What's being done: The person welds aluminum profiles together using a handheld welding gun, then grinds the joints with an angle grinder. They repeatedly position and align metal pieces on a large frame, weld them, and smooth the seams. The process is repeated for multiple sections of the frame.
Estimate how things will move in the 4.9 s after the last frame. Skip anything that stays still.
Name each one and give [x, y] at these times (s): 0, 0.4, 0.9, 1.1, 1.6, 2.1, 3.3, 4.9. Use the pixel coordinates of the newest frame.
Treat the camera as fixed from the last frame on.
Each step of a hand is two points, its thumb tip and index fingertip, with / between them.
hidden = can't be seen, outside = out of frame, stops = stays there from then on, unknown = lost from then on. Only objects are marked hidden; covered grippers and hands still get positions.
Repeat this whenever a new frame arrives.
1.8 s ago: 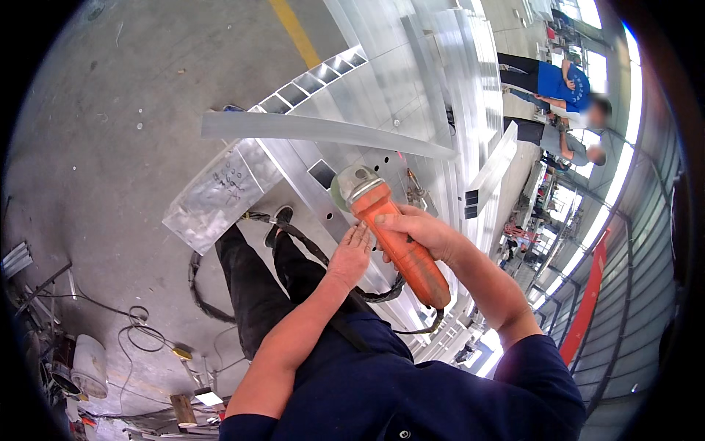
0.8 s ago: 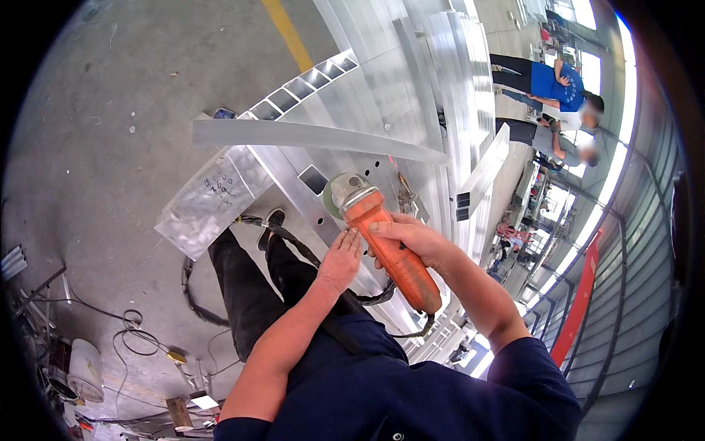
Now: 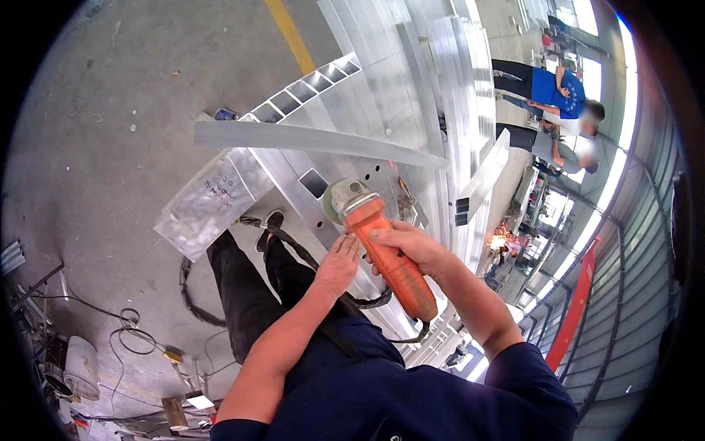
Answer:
orange angle grinder: [380, 246] [376, 250] [373, 253] [379, 247] [389, 250] [345, 344] outside [249, 362]
left hand: [353, 262]/[357, 243] [353, 264]/[357, 246] [353, 264]/[359, 250] [354, 261]/[358, 245] [349, 260]/[356, 244] [356, 409]/[383, 390] outside/[325, 440] [313, 397]/[312, 392]
right hand: [376, 232]/[367, 233] [372, 236]/[363, 234] [372, 240]/[361, 240] [375, 235]/[365, 234] [412, 242]/[396, 244] [420, 371]/[404, 361] outside [304, 436]/[302, 436]

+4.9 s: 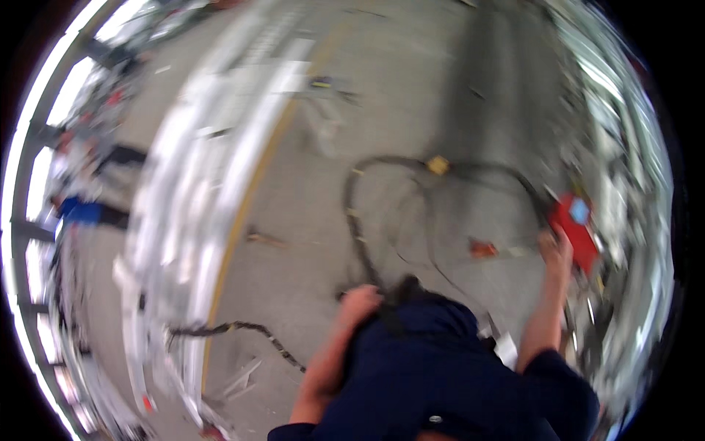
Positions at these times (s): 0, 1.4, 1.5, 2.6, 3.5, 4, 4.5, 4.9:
rectangular aluminum tube: [183, 375] [183, 375] [183, 375] [183, 375] [168, 378] [151, 399] [171, 428] [163, 419]
left hand: [378, 300]/[373, 295] [333, 351]/[328, 349] [332, 352]/[328, 350] [268, 419]/[270, 420] [205, 425]/[206, 421] [193, 405]/[189, 400] [194, 398]/[188, 394] [193, 397]/[190, 394]
right hand: [551, 227]/[551, 232] [487, 319]/[487, 320] [481, 316]/[481, 317] [202, 349]/[202, 345] [224, 395]/[226, 389] [233, 399]/[234, 392] [236, 411]/[237, 406] [194, 395]/[187, 388]

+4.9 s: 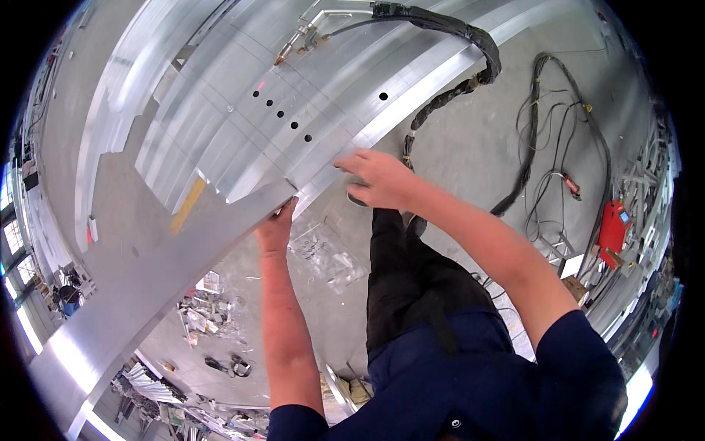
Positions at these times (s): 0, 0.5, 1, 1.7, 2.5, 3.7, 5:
rectangular aluminum tube: [165, 276] [180, 271] [276, 28] [411, 72] [442, 106] [196, 164] [231, 289]
silver welding gun with black hose: [319, 18] [319, 18] hidden hidden hidden hidden [370, 1]
left hand: [297, 199]/[283, 191] [303, 195]/[285, 183] [311, 193]/[287, 194] [320, 196]/[302, 200] [314, 196]/[300, 191] [296, 192]/[283, 179] [300, 204]/[282, 189]
right hand: [355, 189]/[338, 164] [308, 194]/[280, 179] [311, 176]/[300, 165] [309, 187]/[291, 180] [321, 179]/[301, 179] [308, 185]/[278, 166] [417, 35]/[417, 22]

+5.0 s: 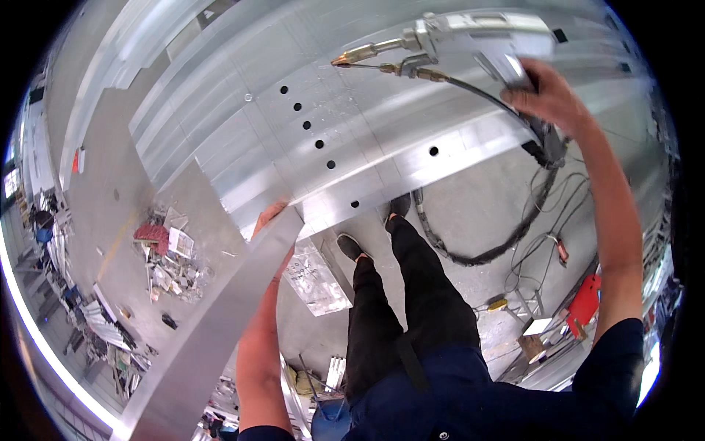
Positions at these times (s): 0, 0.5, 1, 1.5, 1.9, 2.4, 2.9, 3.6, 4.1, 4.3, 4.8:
rectangular aluminum tube: [215, 325] [140, 234] [135, 226] [136, 246] [140, 250] [142, 254] [139, 249] [135, 250] [131, 253] [132, 252] [134, 261]
silver welding gun with black hose: [474, 39] [471, 325] [407, 305] [374, 280] [376, 275] [375, 273] [377, 281] [375, 274] [376, 275] [377, 276] [383, 284]
left hand: [299, 224]/[284, 205] [303, 214]/[290, 198] [302, 211]/[291, 201] [299, 213]/[289, 201] [303, 214]/[289, 195] [304, 214]/[291, 200] [302, 213]/[290, 198] [283, 243]/[268, 223] stops
right hand: [500, 96]/[501, 75] [445, 369]/[458, 337] [383, 344]/[387, 305] [365, 314]/[363, 282] [366, 310]/[366, 276] [361, 309]/[362, 270] [364, 316]/[364, 279] [363, 312]/[363, 278] [360, 314]/[363, 277] [362, 316]/[365, 277] [369, 323]/[371, 281]

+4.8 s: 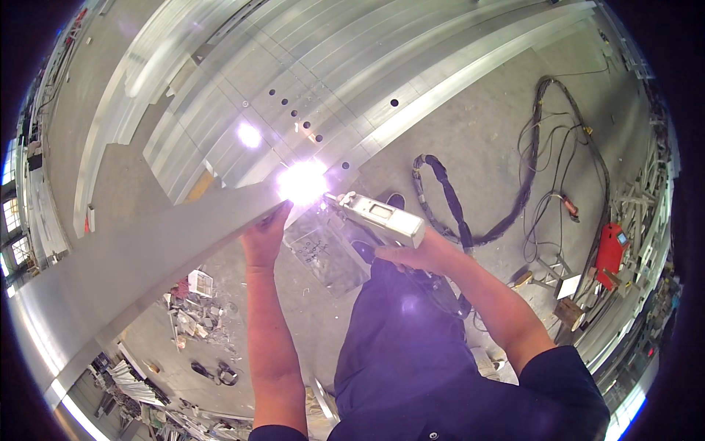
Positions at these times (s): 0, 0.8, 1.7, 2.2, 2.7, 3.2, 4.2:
rectangular aluminum tube: [154, 251] [163, 270] [164, 277] [165, 273] [147, 253] [138, 185] hidden
silver welding gun with black hose: [382, 217] [371, 195] [376, 191] [380, 197] [418, 219] [514, 293] [661, 184]
left hand: [290, 205]/[278, 192] [292, 206]/[283, 196] [293, 207]/[279, 191] [294, 206]/[278, 191] [290, 206]/[277, 195] [323, 238]/[307, 229] [643, 244]/[639, 241]
right hand: [377, 253]/[373, 224] [365, 230]/[361, 207] [370, 228]/[366, 200] [376, 237]/[371, 210] [412, 258]/[411, 233] [504, 314]/[518, 293] [671, 186]/[667, 180]

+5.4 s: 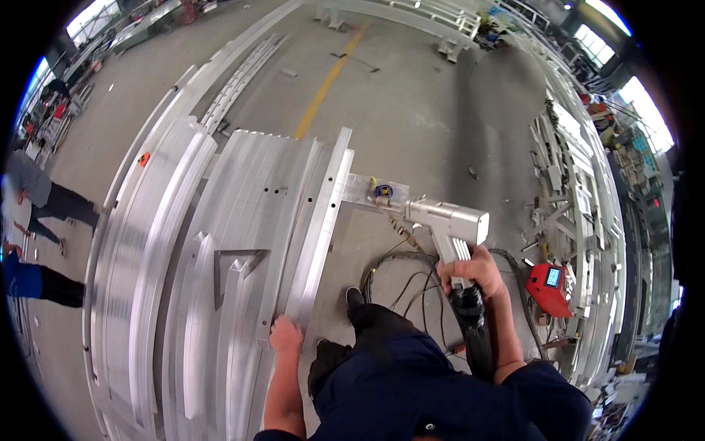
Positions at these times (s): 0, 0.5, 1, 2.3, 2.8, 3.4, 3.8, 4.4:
silver welding gun with black hose: [444, 220] [423, 173] [403, 163] [384, 121] [380, 124] [387, 123] [386, 121] [399, 134]
rectangular aluminum tube: [291, 234] [291, 234] [291, 234] [291, 234] [291, 234] [294, 246] [260, 221] [197, 157]
long aluminum beam with drilled holes: [289, 342] [275, 401] [280, 392] [289, 332] [287, 328] [282, 331] stops
left hand: [297, 331]/[286, 327] [289, 389]/[273, 384] [296, 367]/[283, 361] [323, 271]/[307, 263] [325, 272]/[309, 265] [267, 278]/[290, 282] [238, 248]/[241, 249] [187, 134]/[177, 133]
right hand: [451, 269]/[441, 255] [435, 215]/[421, 197] [414, 194]/[406, 189] [393, 133]/[384, 138] [389, 137]/[381, 142] [397, 138]/[391, 142] [395, 134]/[386, 139] [405, 147]/[397, 151]

